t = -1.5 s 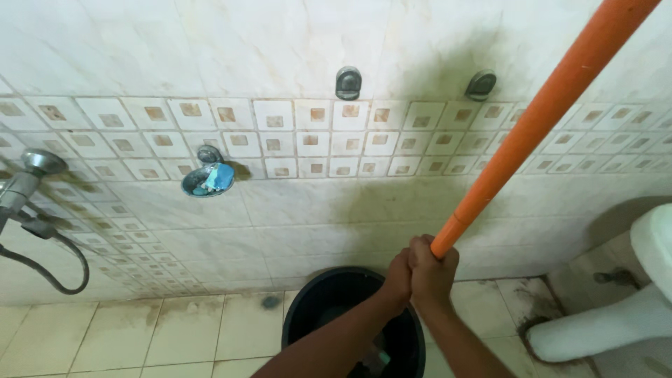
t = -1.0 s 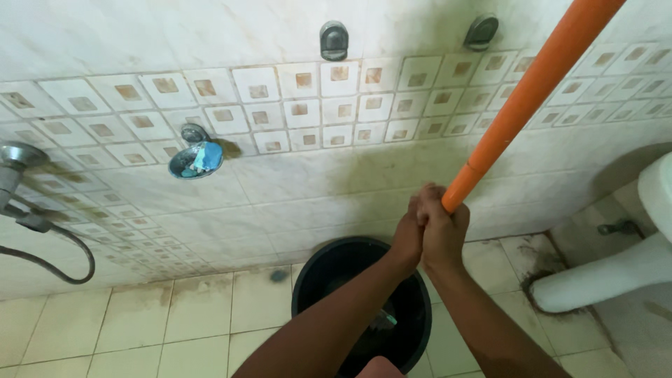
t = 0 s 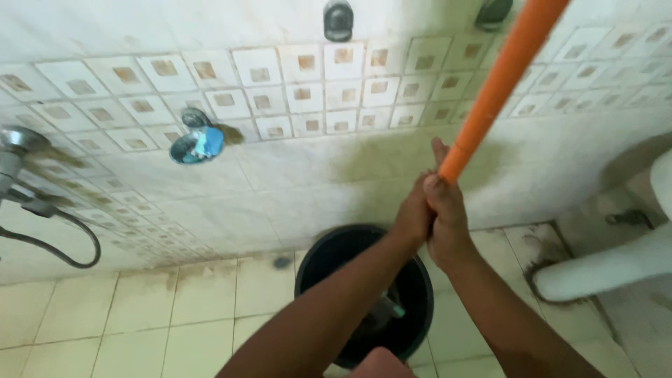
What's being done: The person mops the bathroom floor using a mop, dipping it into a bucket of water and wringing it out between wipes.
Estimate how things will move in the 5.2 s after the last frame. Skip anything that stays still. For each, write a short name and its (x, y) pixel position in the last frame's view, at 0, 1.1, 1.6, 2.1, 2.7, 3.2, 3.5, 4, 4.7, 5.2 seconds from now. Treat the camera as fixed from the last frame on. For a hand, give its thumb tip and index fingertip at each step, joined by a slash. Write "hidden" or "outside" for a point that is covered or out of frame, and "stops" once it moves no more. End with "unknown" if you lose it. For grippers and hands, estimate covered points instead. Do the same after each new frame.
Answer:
orange-handled mop: (452, 170) (470, 153) (549, 114) (574, 104) (543, 120) (527, 166) (523, 164) (452, 172) (426, 227) (289, 178)
left hand: (424, 170)/(444, 169) (438, 149)/(460, 142) (504, 123)/(509, 102) (519, 112)/(519, 101) (488, 135)/(500, 156) (485, 185)/(478, 160) (496, 196)/(491, 174) (412, 161)/(430, 145) (438, 240)/(433, 218) (336, 174)/(335, 195)
right hand: (440, 179)/(444, 147) (463, 163)/(459, 131) (525, 112)/(474, 79) (557, 105)/(490, 64) (525, 109)/(471, 117) (480, 160)/(465, 175) (485, 148)/(467, 157) (427, 149)/(404, 155) (440, 131)/(440, 180) outside/(310, 54)

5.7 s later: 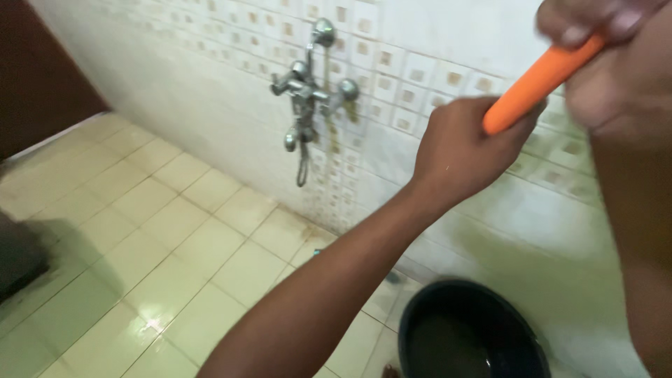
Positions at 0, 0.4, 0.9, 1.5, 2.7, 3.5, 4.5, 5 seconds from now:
orange-handled mop: (504, 113) (350, 177) (284, 164) (202, 103) (100, 26) (64, 16) outside outside
left hand: (542, 110)/(515, 140) (366, 177)/(361, 189) (297, 209)/(296, 212) (223, 151)/(225, 155) (128, 65)/(130, 71) (78, 49)/(81, 52) (65, 18)/(69, 23) outside/(6, 4)
right hand: outside/(644, 24) (349, 91)/(366, 128) (254, 159)/(272, 177) (165, 93)/(184, 108) (64, 11)/(79, 22) (24, 2)/(41, 9) outside outside

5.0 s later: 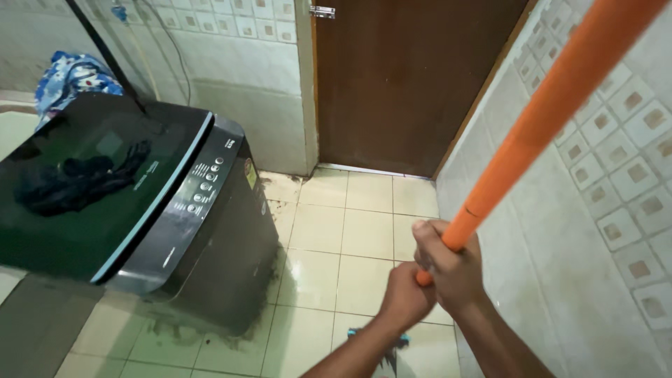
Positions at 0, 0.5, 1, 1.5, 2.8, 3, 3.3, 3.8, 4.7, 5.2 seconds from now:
orange-handled mop: (455, 237) (406, 168) (366, 122) (317, 113) (265, 108) (267, 105) (270, 103) (274, 101) (276, 95) (276, 85)
left hand: (439, 280)/(436, 287) (391, 181)/(388, 188) (357, 119)/(355, 123) (302, 75)/(302, 79) (252, 75)/(250, 78) (251, 72)/(252, 75) (253, 70)/(251, 75) (253, 65)/(251, 70) (250, 53)/(248, 58) (246, 39)/(243, 42)
right hand: (421, 225)/(433, 258) (373, 119)/(384, 142) (333, 56)/(344, 71) (264, 11)/(275, 22) (225, 29)/(231, 32) (223, 26)/(229, 31) (224, 29)/(231, 33) (228, 31)/(236, 36) (238, 37)/(242, 39) (245, 37)/(249, 40)

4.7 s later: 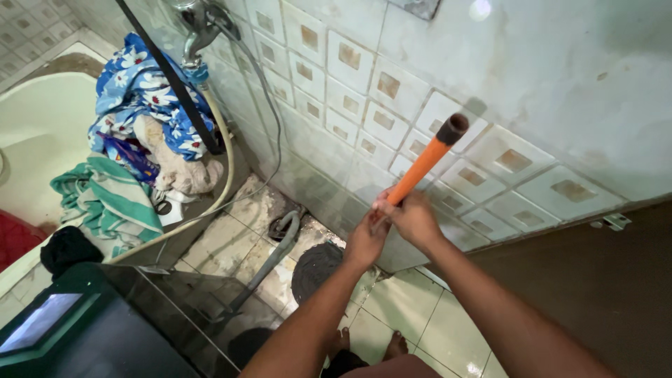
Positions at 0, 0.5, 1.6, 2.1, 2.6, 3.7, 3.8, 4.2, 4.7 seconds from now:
orange-handled mop: (395, 197) (399, 181) (401, 185) (390, 198) (351, 187) (351, 187) hidden hidden hidden
left hand: (387, 220)/(379, 209) (391, 209)/(382, 191) (390, 216)/(387, 194) (381, 229)/(374, 209) (384, 298)/(365, 275) outside outside unknown
right hand: (378, 203)/(384, 201) (389, 189)/(393, 186) (390, 194)/(398, 200) (401, 223)/(405, 227) (419, 255)/(417, 245) outside outside unknown

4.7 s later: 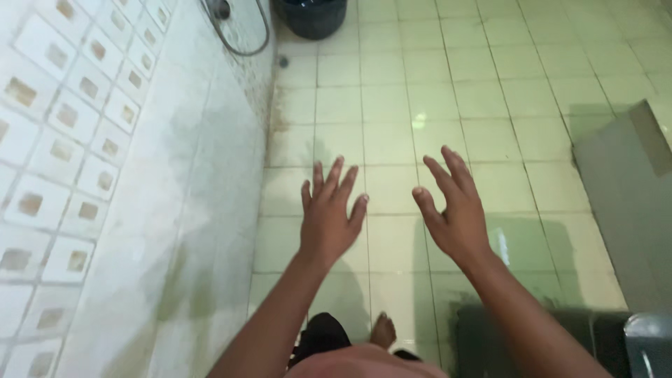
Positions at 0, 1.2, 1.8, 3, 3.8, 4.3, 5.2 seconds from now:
left hand: (365, 199)/(354, 171) (394, 7)/outside outside outside outside outside outside
right hand: (416, 193)/(428, 162) outside outside outside outside outside outside

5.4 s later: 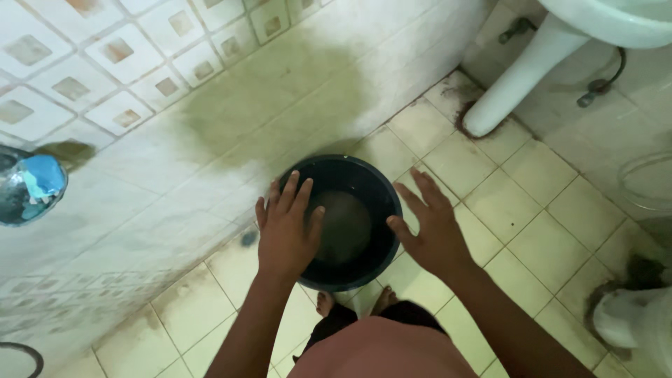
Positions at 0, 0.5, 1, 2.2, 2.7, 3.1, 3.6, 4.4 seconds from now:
black plastic bucket: (336, 223) (336, 223) (336, 223) (331, 246) (335, 249) (338, 245) (344, 245) (353, 257)
left hand: (320, 209)/(307, 178) (322, 208)/(309, 179) (331, 198)/(317, 166) (277, 248)/(247, 236) (265, 249)/(244, 233) (264, 233)/(249, 211) (266, 227)/(256, 205) (270, 215)/(258, 210)
right hand: (390, 219)/(398, 183) (406, 214)/(412, 180) (398, 200)/(402, 168) (396, 230)/(411, 203) (413, 234)/(417, 204) (410, 228)/(414, 201) (414, 226)/(414, 202) (419, 241)/(414, 223)

